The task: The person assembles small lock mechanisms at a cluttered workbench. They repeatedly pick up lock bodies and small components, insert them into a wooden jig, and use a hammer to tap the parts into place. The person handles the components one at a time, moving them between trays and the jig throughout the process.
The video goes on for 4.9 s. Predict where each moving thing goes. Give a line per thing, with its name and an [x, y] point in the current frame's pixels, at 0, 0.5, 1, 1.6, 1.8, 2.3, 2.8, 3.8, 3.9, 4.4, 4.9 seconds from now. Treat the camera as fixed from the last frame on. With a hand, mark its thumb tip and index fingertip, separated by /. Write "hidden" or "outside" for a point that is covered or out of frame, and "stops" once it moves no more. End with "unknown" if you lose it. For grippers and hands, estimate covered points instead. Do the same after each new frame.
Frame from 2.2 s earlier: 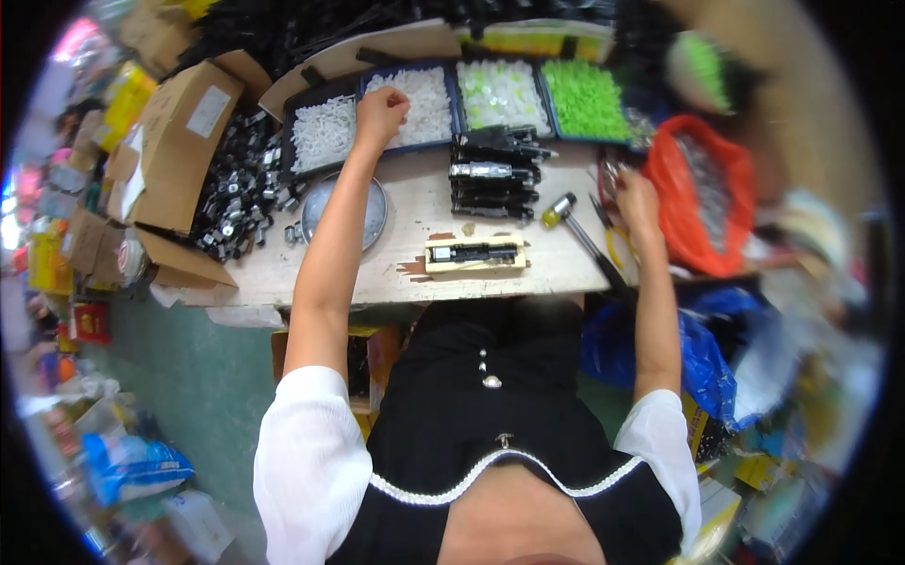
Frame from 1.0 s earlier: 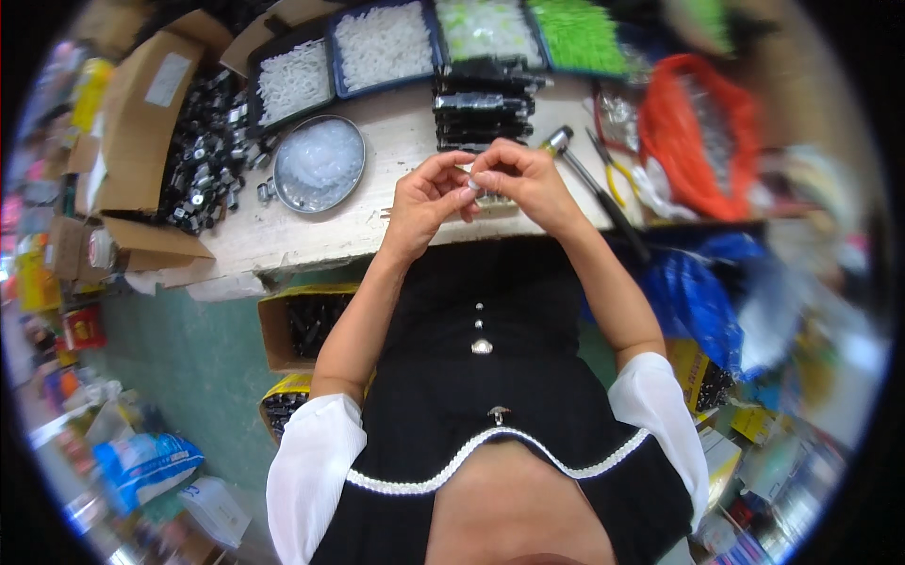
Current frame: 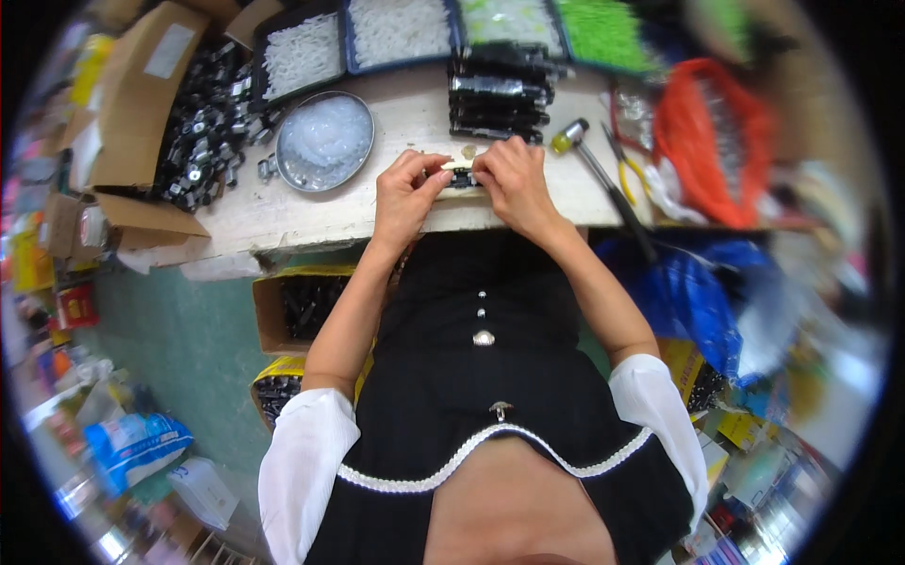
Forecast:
white plastic wheel: hidden hidden hidden hidden hidden [517, 142] [507, 177] [493, 162] [494, 163] hidden hidden
thin metal pin: hidden hidden hidden hidden hidden [534, 141] [508, 163] hidden hidden hidden hidden
left hand: [449, 177]/[447, 161] [447, 178]/[447, 162] [454, 177]/[452, 162] [475, 34]/[479, 29] [476, 26]/[480, 25] [514, 138]/[517, 130] [504, 183]/[511, 170] [485, 166]/[487, 161] [485, 166]/[488, 162] [457, 181]/[455, 167] [460, 190]/[461, 168]
right hand: [480, 176]/[482, 171] [465, 171]/[466, 168] [483, 169]/[484, 165] [511, 197]/[513, 191] [515, 198]/[517, 194] [544, 143]/[546, 133] [513, 159]/[517, 155] [501, 174]/[506, 169] [502, 174]/[506, 169] [489, 179]/[490, 174] [478, 179]/[472, 170]

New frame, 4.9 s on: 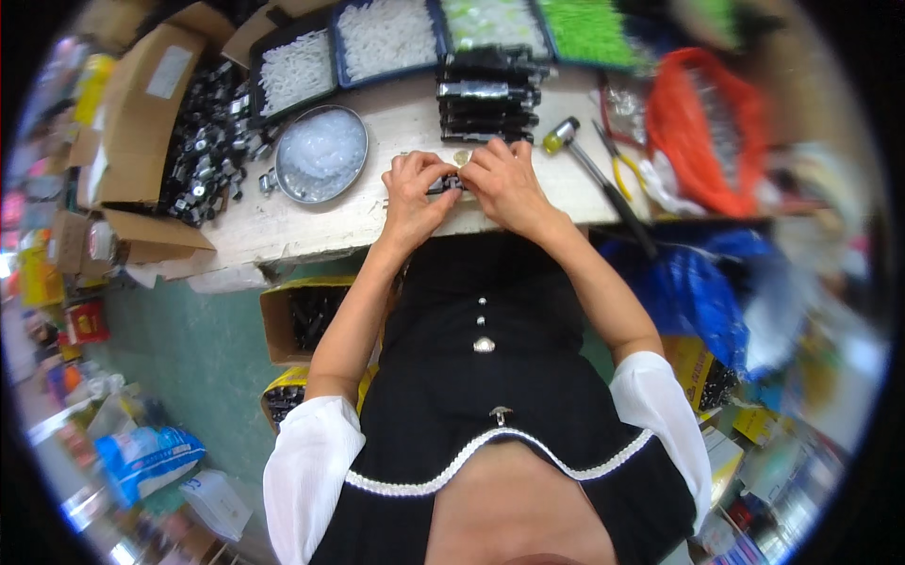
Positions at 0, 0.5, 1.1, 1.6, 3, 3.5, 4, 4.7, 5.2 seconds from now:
small green plastic part: hidden hidden hidden hidden [514, 159] [509, 163] [497, 168] [490, 167] [481, 163]
thin metal pin: hidden hidden hidden hidden [534, 148] [517, 153] [507, 159] [496, 161] hidden
left hand: [455, 196]/[454, 173] [455, 195]/[453, 173] [454, 192]/[460, 173] [574, 59]/[570, 48] [507, 160]/[515, 145] [500, 164]/[503, 151] [489, 171]/[490, 158] [477, 169]/[481, 159] [470, 170]/[472, 158]
right hand: [472, 183]/[465, 175] [469, 186]/[467, 179] [509, 172]/[502, 163] [618, 132]/[612, 125] [549, 145]/[541, 140] [527, 147]/[520, 146] [514, 155]/[510, 152] [503, 156]/[495, 153] [493, 174]/[496, 165]

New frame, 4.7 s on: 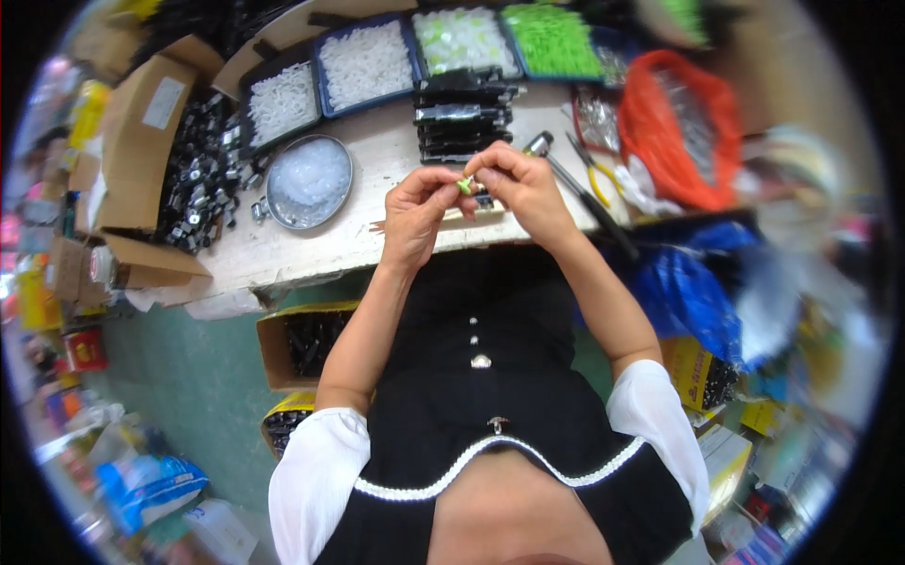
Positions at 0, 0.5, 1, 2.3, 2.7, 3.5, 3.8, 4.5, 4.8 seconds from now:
small green plastic part: [465, 185] [457, 182] [450, 188] [436, 202] stops
white plastic rod: hidden hidden hidden hidden hidden hidden [276, 104] [295, 200] [313, 203]
left hand: [453, 188]/[456, 178] [448, 190]/[449, 178] [446, 200]/[442, 182] [447, 208]/[444, 195] [450, 207]/[449, 199] [291, 108]/[288, 104] [283, 103]/[281, 98] [295, 203]/[295, 193] [309, 208]/[310, 203]
right hand: [477, 174]/[470, 172] [469, 192]/[471, 183] [463, 195]/[463, 187] [494, 174]/[495, 169] [635, 135]/[636, 129] [690, 148]/[688, 136] [693, 155]/[690, 146] [710, 137]/[713, 126] [665, 127]/[666, 112]

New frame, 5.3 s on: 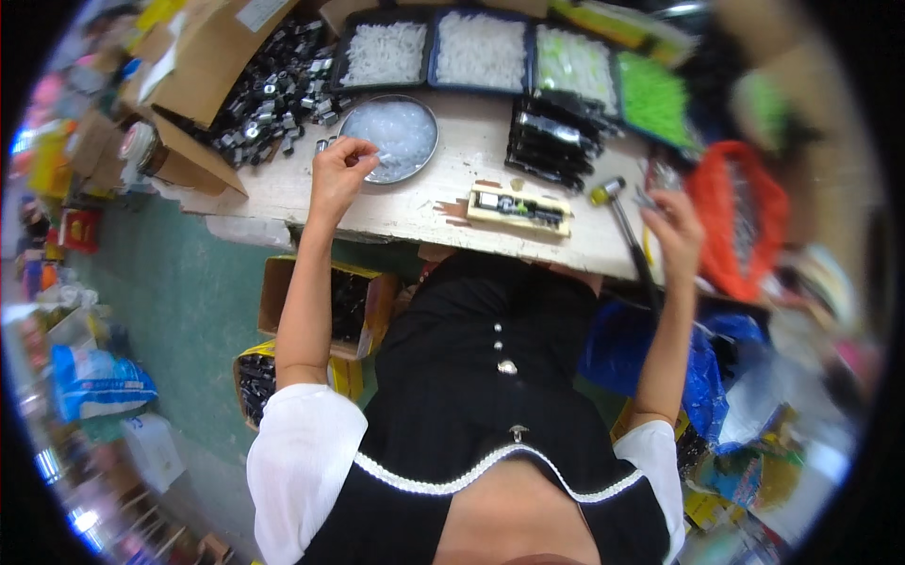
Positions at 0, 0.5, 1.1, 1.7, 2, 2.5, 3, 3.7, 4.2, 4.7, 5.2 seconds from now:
white plastic rod: [383, 155] [444, 163] [490, 180] [502, 181] [507, 181] [505, 189] [512, 203] hidden hidden hidden hidden
metal coil spring: [646, 202] [517, 188] [517, 188] [527, 191] [528, 187] [529, 196] [528, 207] stops
left hand: [373, 160]/[374, 152] [434, 167]/[431, 160] [481, 184]/[477, 175] [488, 184]/[486, 175] [498, 187]/[497, 179] [493, 194]/[493, 186] [506, 210]/[512, 196] stops
right hand: [646, 212]/[651, 200] [523, 202]/[533, 189] [518, 200]/[531, 189] [527, 207]/[541, 195] [528, 204]/[542, 191] [531, 212]/[543, 200] [534, 218]/[545, 208] [558, 225]/[565, 215] [549, 220]/[556, 211] stops

